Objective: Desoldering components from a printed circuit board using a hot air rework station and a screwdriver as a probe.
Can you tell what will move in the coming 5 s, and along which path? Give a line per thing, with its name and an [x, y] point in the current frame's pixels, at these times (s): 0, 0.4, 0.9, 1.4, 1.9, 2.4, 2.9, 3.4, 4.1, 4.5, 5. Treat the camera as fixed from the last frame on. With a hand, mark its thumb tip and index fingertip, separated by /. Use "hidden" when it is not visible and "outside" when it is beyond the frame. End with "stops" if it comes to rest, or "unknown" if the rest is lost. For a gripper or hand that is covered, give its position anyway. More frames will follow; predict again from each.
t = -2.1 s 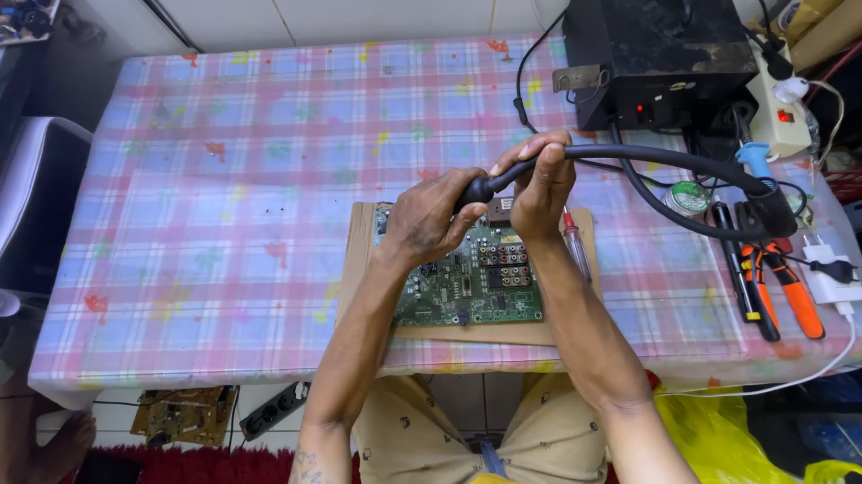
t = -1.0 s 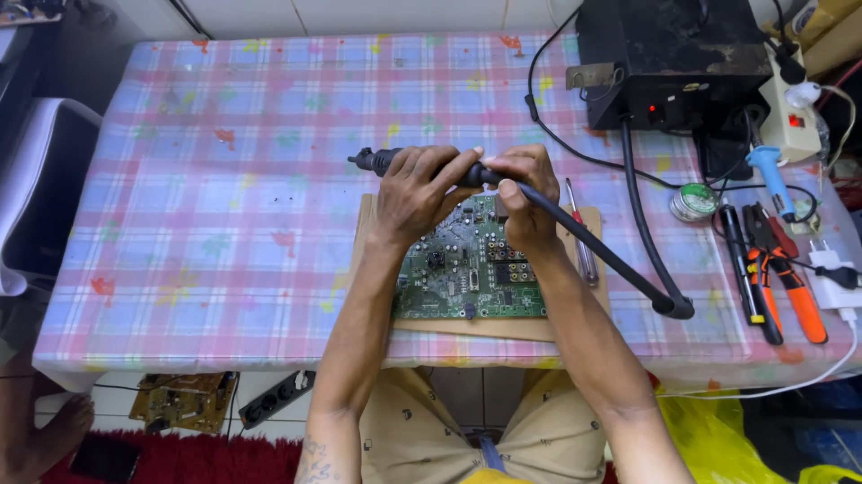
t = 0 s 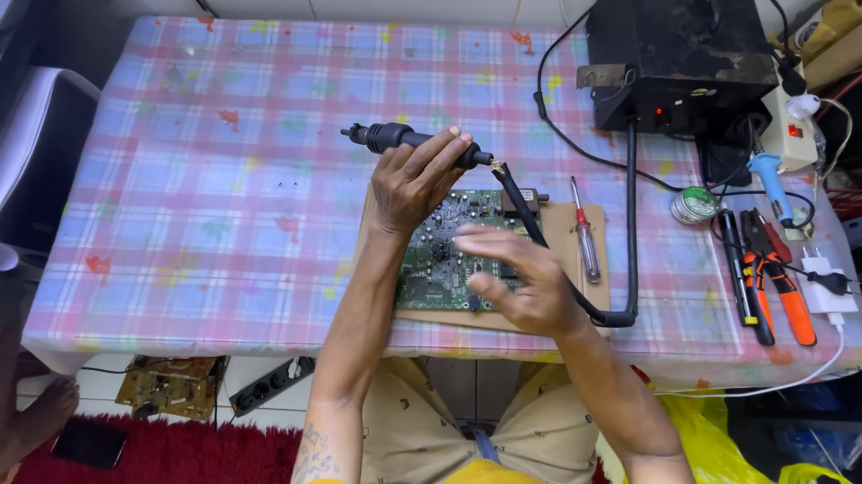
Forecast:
black hot air gun with hose: [415, 141] [422, 124] [416, 107] [421, 126] [427, 136] [438, 134] [453, 132] [449, 135] [452, 144] [452, 144] [476, 144]
left hand: [462, 162]/[468, 136] [460, 161]/[475, 142] [462, 160]/[478, 147] [471, 196]/[498, 175] [489, 203]/[464, 184] [504, 206]/[411, 166] [491, 184]/[415, 147] [459, 113]/[470, 118] [473, 132]/[480, 137] [469, 134]/[493, 173] [484, 135]/[503, 143]
right hand: [464, 278]/[459, 246] [500, 206]/[488, 178] [497, 209]/[487, 171] [503, 218]/[493, 176] [508, 239]/[495, 207] [513, 242]/[510, 208] [524, 226]/[512, 213] [522, 258]/[499, 256] [525, 245]/[522, 228] [533, 223]/[528, 269] [550, 225]/[528, 258]

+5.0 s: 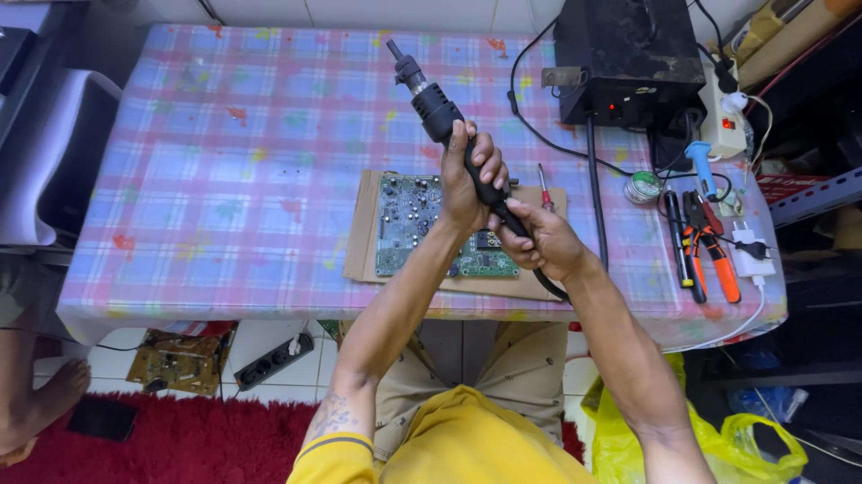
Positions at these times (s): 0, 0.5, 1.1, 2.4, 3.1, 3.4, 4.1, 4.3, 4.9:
black hot air gun with hose: [450, 132] [438, 141] [447, 138] [454, 144] [438, 159] [438, 163] [451, 166] stops
left hand: [455, 124]/[471, 130] [451, 119]/[458, 146] [468, 124]/[461, 146] [469, 130]/[467, 149] [454, 143]/[453, 158] [460, 151]/[456, 165] [471, 154]/[467, 167] [467, 158]/[464, 173] [469, 161]/[465, 172]
right hand: [511, 198]/[494, 225] [500, 211]/[487, 231] [490, 218]/[488, 224] [512, 211]/[494, 222] [493, 227]/[497, 205] [492, 231]/[491, 214] [496, 235]/[506, 218] [494, 237]/[494, 216] [511, 240]/[486, 217]

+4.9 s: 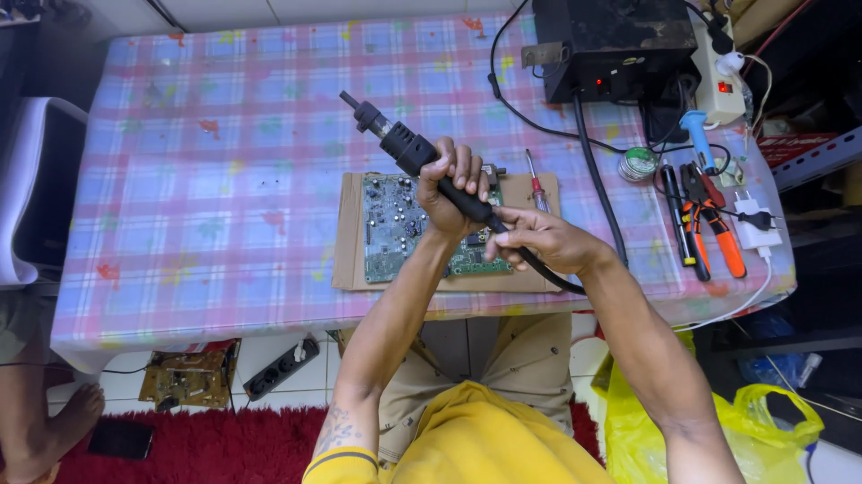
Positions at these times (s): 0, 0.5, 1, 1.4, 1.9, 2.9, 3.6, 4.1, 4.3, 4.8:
black hot air gun with hose: [427, 164] [424, 159] [428, 169] [419, 173] [416, 167] [404, 167] [400, 169] [391, 171] [391, 173] [407, 169]
left hand: [448, 159]/[444, 172] [443, 149]/[441, 162] [439, 147]/[442, 164] [432, 148]/[438, 166] [433, 148]/[435, 172] [425, 148]/[422, 169] [420, 156]/[419, 171] [406, 154]/[411, 171] [407, 156]/[411, 174] [422, 151]/[430, 168]
right hand: [499, 239]/[471, 216] [486, 218]/[489, 236] [498, 208]/[494, 234] [485, 209]/[477, 229] [481, 231]/[478, 230] [462, 233]/[471, 220] [456, 226]/[456, 232] [460, 229]/[468, 212] [459, 225]/[464, 217] [469, 216]/[472, 216]

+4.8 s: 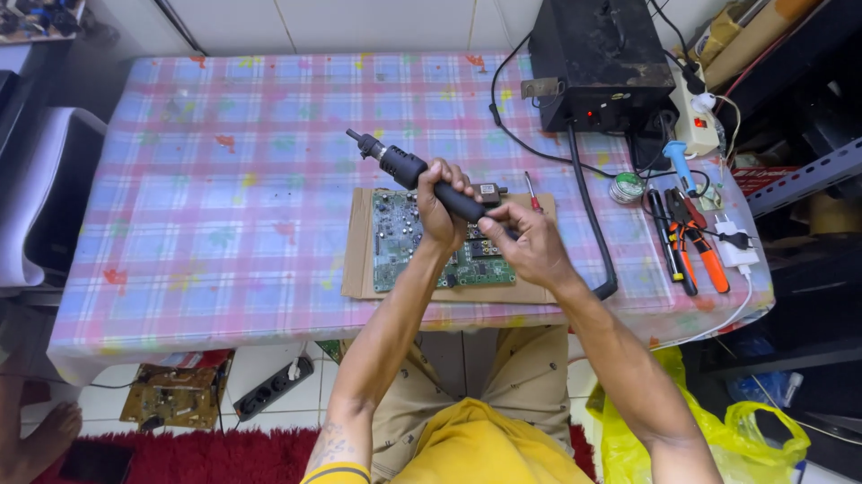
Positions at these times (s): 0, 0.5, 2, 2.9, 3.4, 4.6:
black hot air gun with hose: [423, 179] [442, 167] [439, 177] [446, 180] [451, 184] [485, 176]
left hand: [437, 164]/[443, 179] [498, 194]/[471, 137] [461, 122]/[468, 142] [439, 120]/[464, 141] [449, 128]/[464, 146] [482, 130]/[501, 143]
right hand: [480, 221]/[483, 222] [497, 161]/[515, 169] [704, 219]/[730, 167] [545, 255]/[547, 250] [472, 261]/[473, 234] [520, 249]/[522, 227]

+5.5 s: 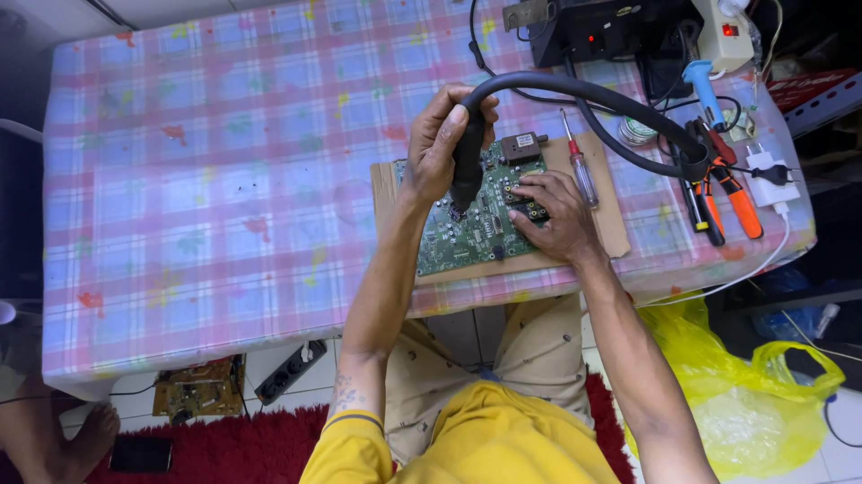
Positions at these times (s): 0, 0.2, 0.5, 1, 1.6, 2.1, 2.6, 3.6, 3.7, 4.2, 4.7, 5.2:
left hand: [462, 113]/[487, 104] [464, 119]/[495, 107] [455, 114]/[488, 100] [459, 112]/[497, 103] [460, 122]/[504, 123] [463, 117]/[502, 123] [452, 111]/[490, 121] [441, 103]/[480, 120] [441, 103]/[480, 121] [446, 110]/[487, 127] [447, 109]/[489, 127] [449, 104]/[492, 120]

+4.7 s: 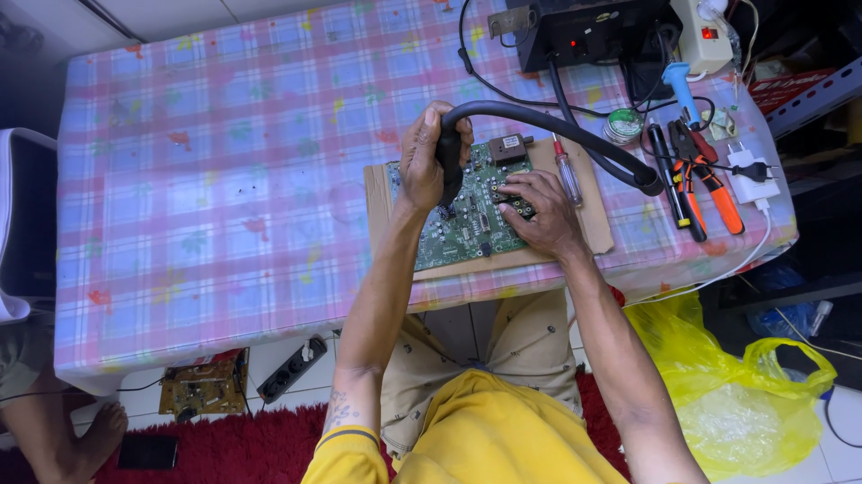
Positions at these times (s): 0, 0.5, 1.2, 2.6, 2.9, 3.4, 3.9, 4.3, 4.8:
black hot air gun with hose: [450, 161] [448, 156] [476, 131] [472, 83] [466, 82] [447, 134] [467, 161] stops
left hand: [427, 112]/[467, 129] [427, 107]/[469, 122] [463, 25]/[500, 37] [448, 20]/[467, 11] [446, 20]/[462, 9] [428, 17]/[454, 29] [453, 123]/[475, 128] [457, 135]/[482, 138] [448, 129]/[475, 132]
right hand: [502, 207]/[501, 190] [501, 207]/[500, 190] [444, 270]/[447, 261] [443, 314]/[433, 298] [449, 302]/[442, 286] [530, 294]/[540, 307] [628, 103]/[634, 95] [582, 88]/[617, 51] [588, 84]/[620, 51]

